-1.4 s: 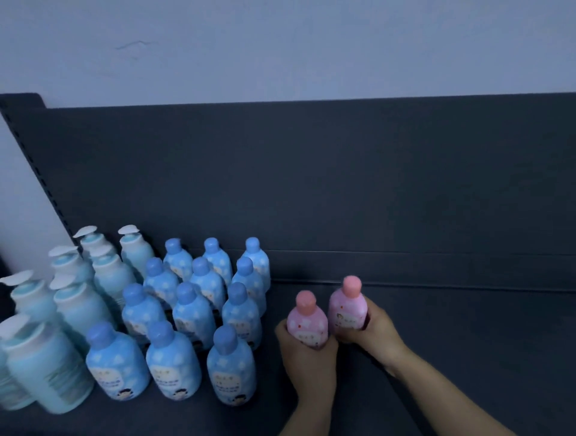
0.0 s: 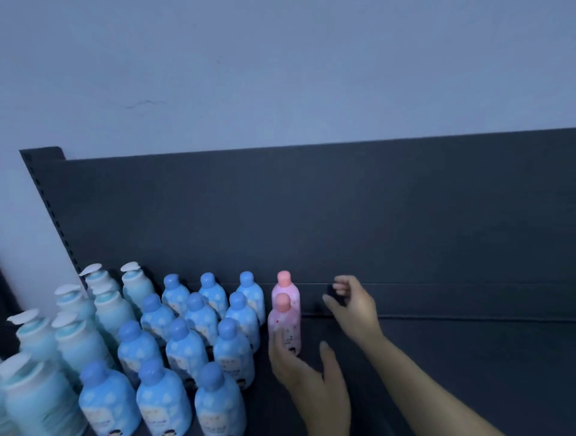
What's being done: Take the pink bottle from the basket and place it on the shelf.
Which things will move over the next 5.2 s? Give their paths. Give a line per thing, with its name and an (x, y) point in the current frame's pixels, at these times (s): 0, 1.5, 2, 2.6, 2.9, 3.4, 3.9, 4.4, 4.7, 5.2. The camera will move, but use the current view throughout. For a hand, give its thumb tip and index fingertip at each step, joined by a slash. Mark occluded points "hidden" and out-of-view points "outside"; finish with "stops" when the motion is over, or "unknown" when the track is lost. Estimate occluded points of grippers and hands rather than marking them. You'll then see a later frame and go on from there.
left hand: (321, 343)/(285, 320) outside outside outside outside outside outside outside unknown
right hand: (325, 296)/(335, 281) outside outside outside outside outside outside outside outside outside

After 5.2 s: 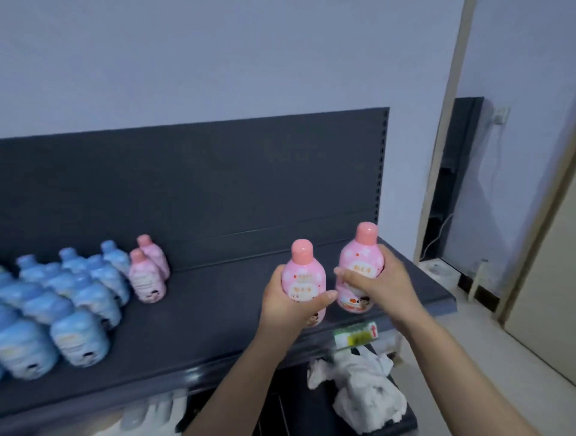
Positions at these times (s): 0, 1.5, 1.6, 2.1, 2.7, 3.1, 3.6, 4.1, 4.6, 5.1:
small pink bottle: (359, 269) (141, 295) (140, 293) (135, 289) (134, 289) (132, 294) stops
small pink bottle: (304, 282) (119, 324) (121, 323) (120, 319) (125, 319) (112, 324) stops
left hand: (333, 296)/(307, 271) (156, 335)/(117, 322) (156, 336)/(120, 322) (153, 330)/(118, 317) (154, 328)/(121, 316) (88, 249)/(57, 224) (109, 174)/(70, 136) (237, 195)/(214, 155) (448, 300)/(422, 251) (472, 427)/(445, 381)
right hand: (336, 272)/(353, 256) (142, 322)/(148, 300) (142, 320)/(146, 297) (136, 312)/(141, 293) (138, 318)/(145, 298) (146, 243)/(156, 227) (124, 168)/(149, 128) (259, 195)/(291, 156) (462, 307)/(492, 271) (492, 428)/(508, 402)

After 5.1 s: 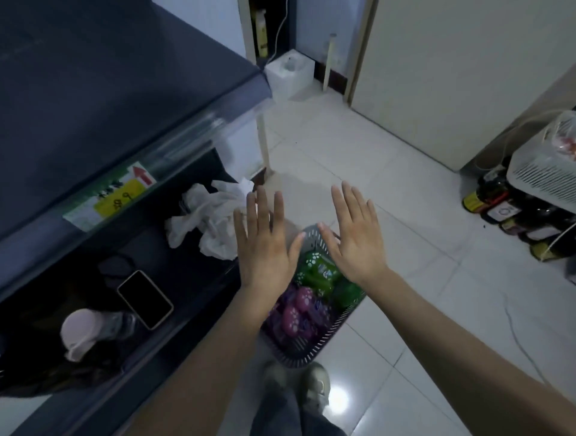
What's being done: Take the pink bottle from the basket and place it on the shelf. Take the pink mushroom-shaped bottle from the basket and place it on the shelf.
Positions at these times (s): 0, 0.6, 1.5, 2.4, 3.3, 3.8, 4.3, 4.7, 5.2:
pink mushroom-shaped bottle: (311, 304) (311, 304) (313, 312) (306, 265) hidden outside outside outside outside
pink mushroom-shaped bottle: (296, 323) (296, 323) (294, 327) (268, 289) outside outside outside outside outside
left hand: (303, 228)/(274, 193) (299, 308)/(275, 306) (307, 312)/(304, 335) (284, 291)/(272, 281) outside outside outside outside outside
right hand: (320, 220)/(336, 185) (312, 298)/(322, 289) (309, 321)/(322, 305) (296, 285)/(297, 269) unknown

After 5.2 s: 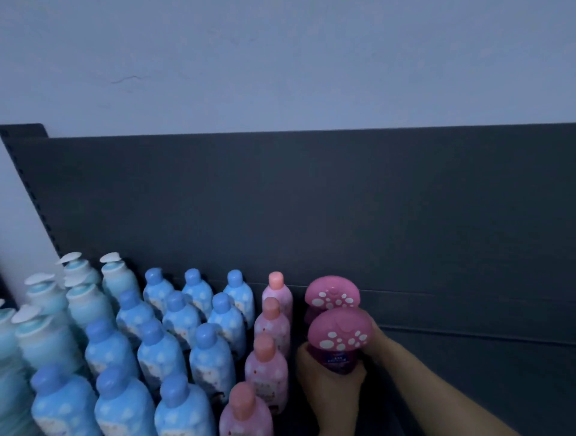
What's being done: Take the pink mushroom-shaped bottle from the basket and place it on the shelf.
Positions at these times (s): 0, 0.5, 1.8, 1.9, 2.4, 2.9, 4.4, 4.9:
pink mushroom-shaped bottle: (338, 342) (331, 338) (329, 325) stops
left hand: (364, 358)/(333, 343) (356, 359)/(318, 327) (563, 287)/(498, 195) outside unknown
right hand: (342, 311)/(337, 322) (335, 312)/(329, 311) outside outside unknown

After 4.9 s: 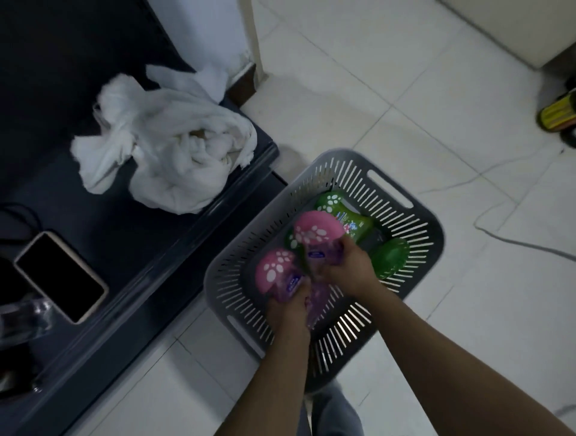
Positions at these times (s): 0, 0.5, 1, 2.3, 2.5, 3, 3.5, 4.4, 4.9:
left hand: (310, 279)/(288, 290) (290, 365)/(160, 259) unknown

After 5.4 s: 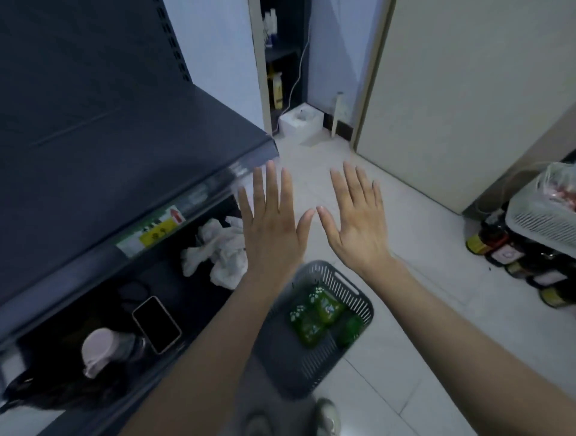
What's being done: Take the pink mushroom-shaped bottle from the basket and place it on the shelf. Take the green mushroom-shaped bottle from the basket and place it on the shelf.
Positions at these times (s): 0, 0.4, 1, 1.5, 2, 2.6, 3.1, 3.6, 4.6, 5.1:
green mushroom-shaped bottle: (325, 304) (325, 304) (321, 298) (319, 303) (320, 312) (323, 268) (212, 180) outside outside outside
green mushroom-shaped bottle: (307, 325) (307, 325) (305, 323) (303, 330) (301, 327) (281, 278) (81, 227) outside outside outside
left hand: (311, 203)/(282, 169) (321, 271)/(303, 252) (309, 321)/(295, 333) (320, 324)/(316, 338) (315, 322)/(303, 331) (300, 295)/(289, 284) (155, 255)/(121, 231) outside outside (6, 224)/outside
right hand: (320, 202)/(334, 168) (331, 265)/(339, 247) (324, 303)/(329, 299) (318, 315)/(329, 300) (316, 321)/(328, 309) (307, 281)/(325, 268) (184, 223)/(208, 186) outside outside outside

